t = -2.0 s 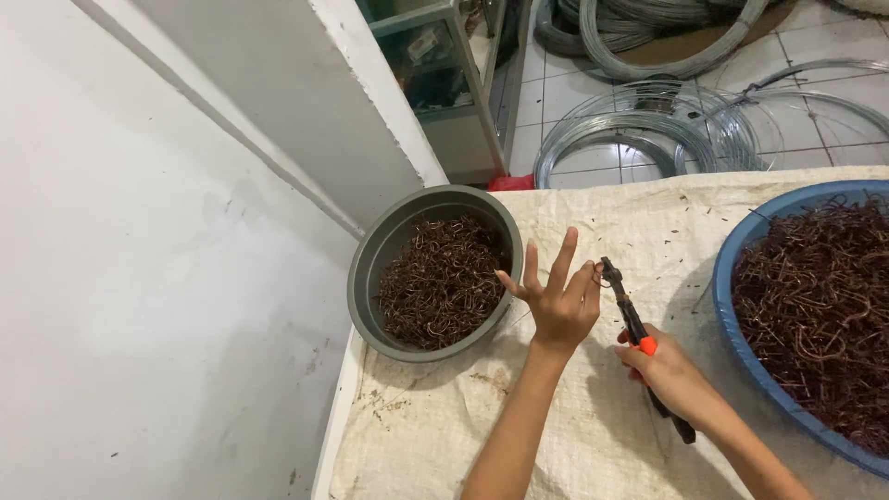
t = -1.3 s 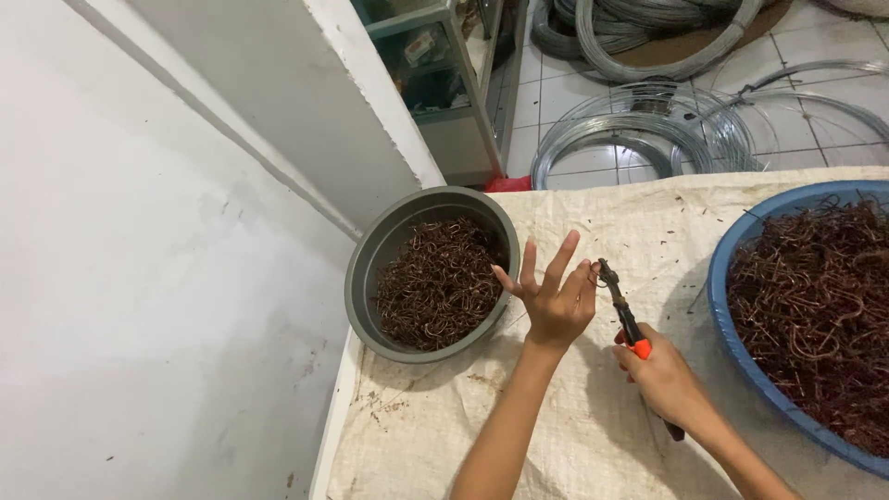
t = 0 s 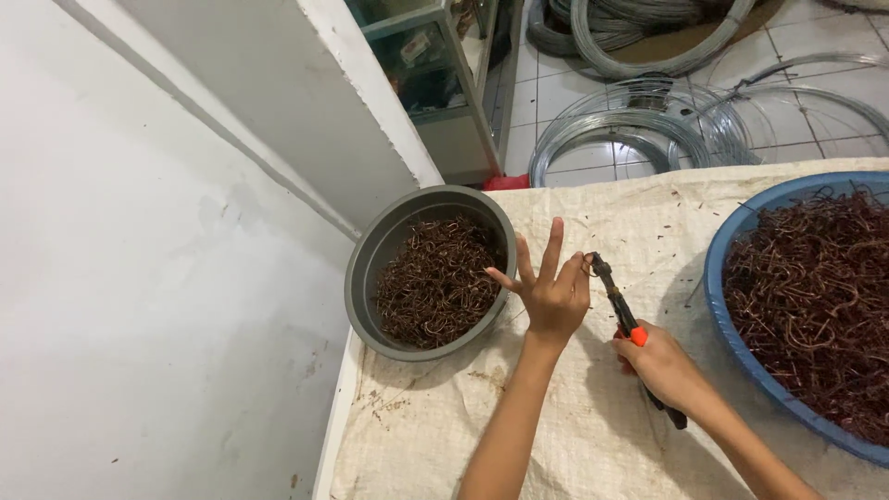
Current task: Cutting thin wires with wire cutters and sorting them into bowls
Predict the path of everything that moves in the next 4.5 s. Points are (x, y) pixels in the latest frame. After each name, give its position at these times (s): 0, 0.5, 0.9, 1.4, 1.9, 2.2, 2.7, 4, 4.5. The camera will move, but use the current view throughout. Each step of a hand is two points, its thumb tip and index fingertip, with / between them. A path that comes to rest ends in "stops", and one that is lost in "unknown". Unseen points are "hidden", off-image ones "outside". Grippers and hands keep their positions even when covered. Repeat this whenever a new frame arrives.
small bent rusty wire piece: (589, 264) (589, 265) (587, 263) (590, 261) (608, 266) (589, 268) (585, 270) (569, 266) (581, 265)
left hand: (584, 252)/(584, 262) (585, 253)/(585, 262) (585, 251)/(583, 258) (590, 247)/(584, 252) (603, 252)/(598, 258) (585, 255)/(582, 260) (582, 258)/(577, 262) (564, 253)/(560, 258) (577, 250)/(572, 255)
right hand: (613, 340)/(619, 352) (615, 344)/(622, 351) (623, 351)/(615, 345) (614, 350)/(618, 353) (622, 326)/(631, 337) (608, 307)/(608, 291) (618, 334)/(613, 298) (612, 340)/(614, 339) (620, 346)/(618, 342)

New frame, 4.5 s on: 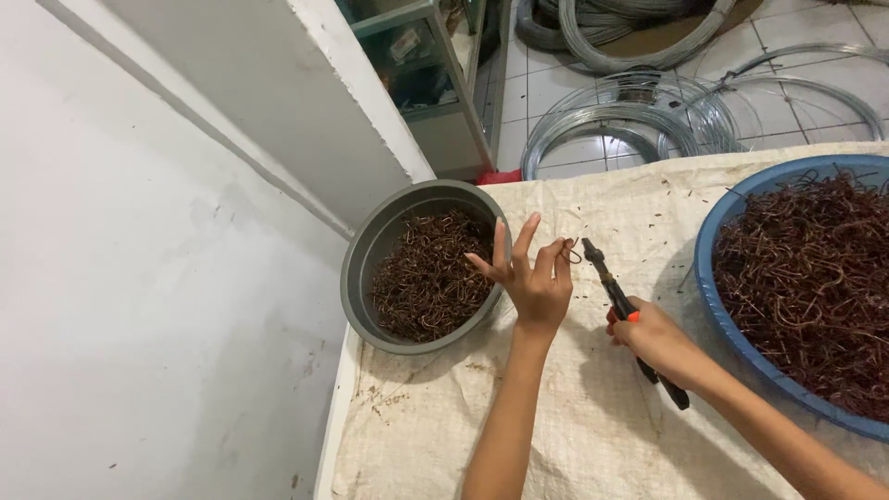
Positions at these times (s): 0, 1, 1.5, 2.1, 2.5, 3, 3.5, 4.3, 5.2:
black and orange wire cutters: (626, 311) (621, 312) (626, 312) (624, 312) (621, 314) (619, 313) (614, 314) (612, 319) (628, 336)
small bent rusty wire piece: (572, 253) (581, 260) (590, 261) (588, 257) (581, 258) (579, 256) (607, 243) (604, 250) hidden
left hand: (568, 238)/(563, 243) (573, 249)/(571, 255) (583, 250)/(579, 254) (583, 246)/(580, 255) (582, 249)/(574, 258) (578, 249)/(574, 257) (606, 231)/(596, 236) (599, 248)/(594, 252) (764, 277)/(831, 206)
right hand: (614, 332)/(611, 329) (609, 329)/(610, 332) (615, 331)/(616, 334) (610, 328)/(611, 332) (605, 330)/(610, 330) (596, 336)/(610, 336) (584, 318)/(594, 329) (587, 322)/(602, 335) (628, 328)/(609, 335)

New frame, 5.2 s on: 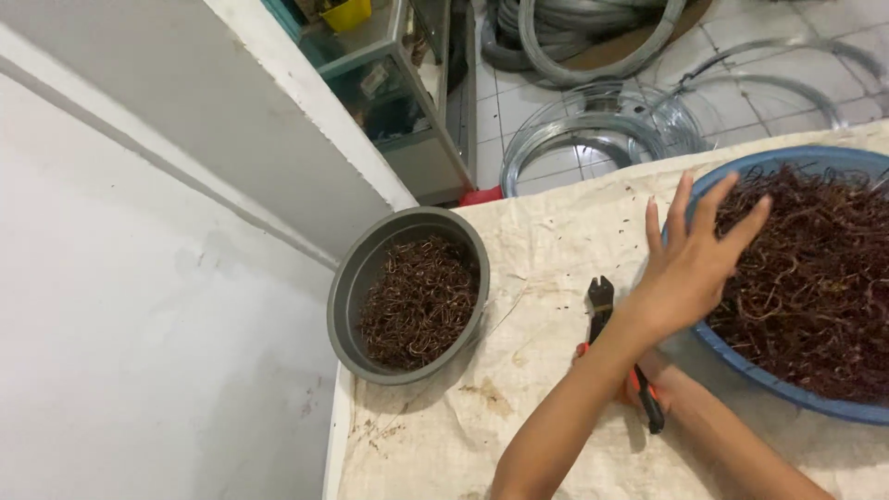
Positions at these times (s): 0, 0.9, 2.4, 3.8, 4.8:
black and orange wire cutters: (608, 344) (585, 331) (574, 318) (600, 298) (598, 297)
left hand: (721, 274)/(763, 203) (567, 290)/(555, 276) (546, 279)/(554, 277) (526, 299)/(551, 279) (623, 378)/(554, 301)
right hand: (607, 337)/(591, 345) (585, 361)/(554, 350) (574, 370)/(561, 351) (586, 335)/(567, 315) (583, 317)/(569, 307)

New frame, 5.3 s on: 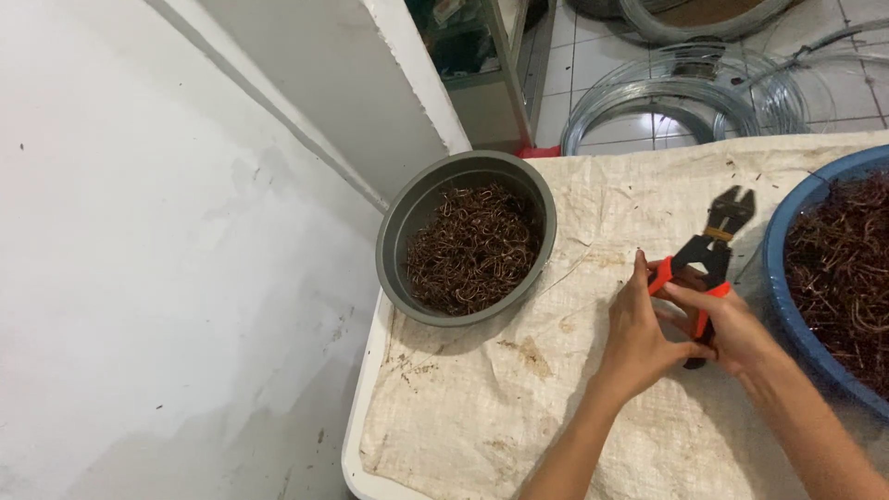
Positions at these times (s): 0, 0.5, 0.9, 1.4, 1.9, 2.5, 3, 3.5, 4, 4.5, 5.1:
black and orange wire cutters: (699, 268) (695, 271) (690, 276) (663, 287) (636, 299) (637, 294) (634, 291) (644, 299) (678, 308) (691, 292) (682, 301)
small bent rusty wire piece: hidden hidden hidden hidden hidden hidden hidden (560, 230) (625, 242) (623, 239) (614, 237)
left hand: (713, 355)/(636, 253) (704, 343)/(620, 271) (651, 326)/(606, 282) (610, 295)/(617, 280) (506, 265)/(500, 253) (490, 254)/(488, 254) (472, 237)/(471, 241) (556, 221)/(556, 222) (613, 222)/(611, 224) (612, 216)/(608, 218) (599, 213)/(598, 216)
right hand: (667, 288)/(655, 267) (667, 278)/(663, 273) (662, 287)/(654, 282) (638, 293)/(638, 298) (630, 298)/(605, 302) (635, 289)/(606, 300) (636, 288)/(602, 297) (633, 304)/(606, 310) (660, 323)/(660, 323) (680, 307)/(676, 323) (674, 322)/(664, 323)

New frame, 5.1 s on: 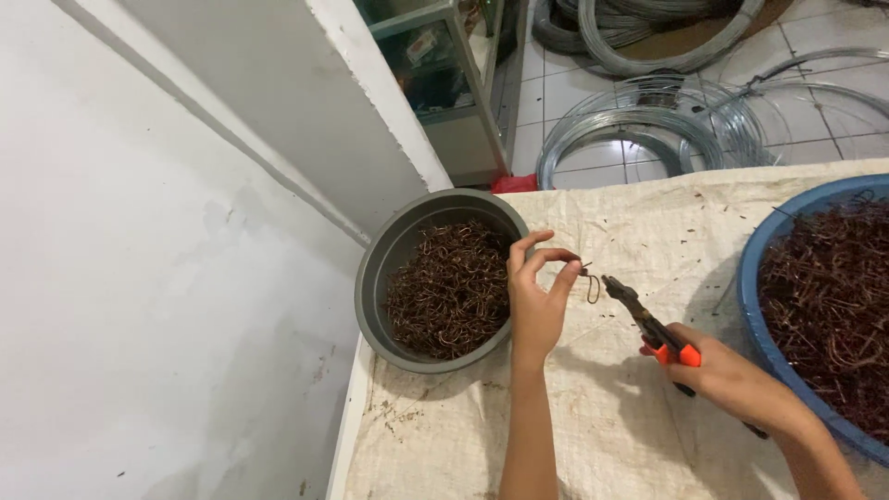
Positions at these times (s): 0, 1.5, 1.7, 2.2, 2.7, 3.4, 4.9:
small bent rusty wire piece: (592, 283) (610, 299) (611, 304) (612, 277) (635, 276) (622, 271) (616, 287)
left hand: (575, 260)/(574, 261) (602, 273)/(598, 275) (606, 273)/(602, 275) (603, 265)/(597, 260) (636, 290)/(633, 287) (616, 272)/(607, 275) (608, 289)/(608, 278)
right hand: (658, 363)/(648, 363) (670, 368)/(675, 369) (668, 372)/(671, 367) (648, 356)/(655, 363) (650, 361)/(645, 364) (660, 362)/(657, 356) (653, 375)/(661, 378)

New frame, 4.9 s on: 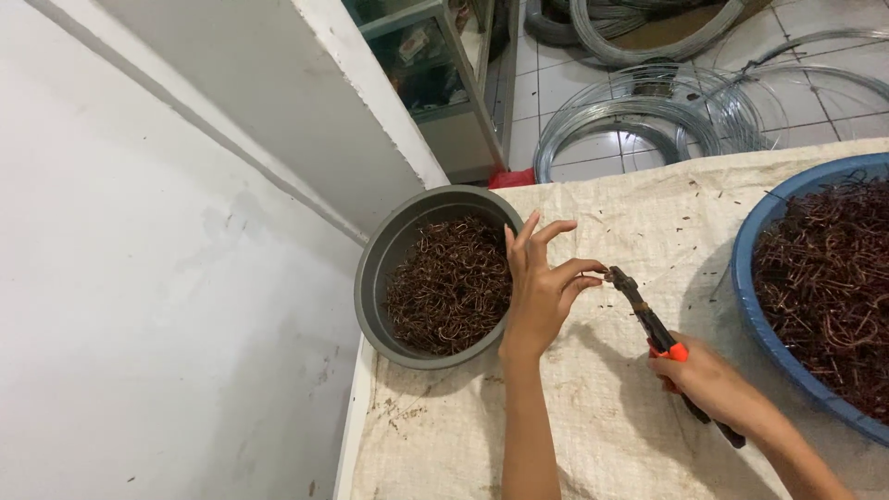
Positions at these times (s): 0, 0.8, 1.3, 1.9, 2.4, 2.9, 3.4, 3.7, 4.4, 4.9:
black and orange wire cutters: (663, 340) (661, 337) (664, 335) (657, 325) (659, 320) (669, 345) (657, 343) (657, 339) (658, 335) (651, 332)
small bent rusty wire piece: (608, 276) (616, 276) (621, 273) (599, 267) (589, 263) (583, 267) (582, 268) (590, 269) stops
left hand: (601, 279)/(600, 268) (616, 282)/(616, 273) (621, 281)/(616, 268) (600, 272)/(592, 262) (587, 266)/(583, 257) (580, 265)/(580, 258) (584, 269)/(580, 261) (589, 270)/(587, 262) stops
right hand: (650, 363)/(658, 365) (651, 358)/(657, 363) (651, 356)/(648, 358) (654, 345)/(676, 342) (651, 340)/(663, 318) (657, 374)/(686, 381) (655, 365)/(654, 373) (660, 371)/(662, 368) (659, 364)/(646, 367) (654, 362)/(657, 368)

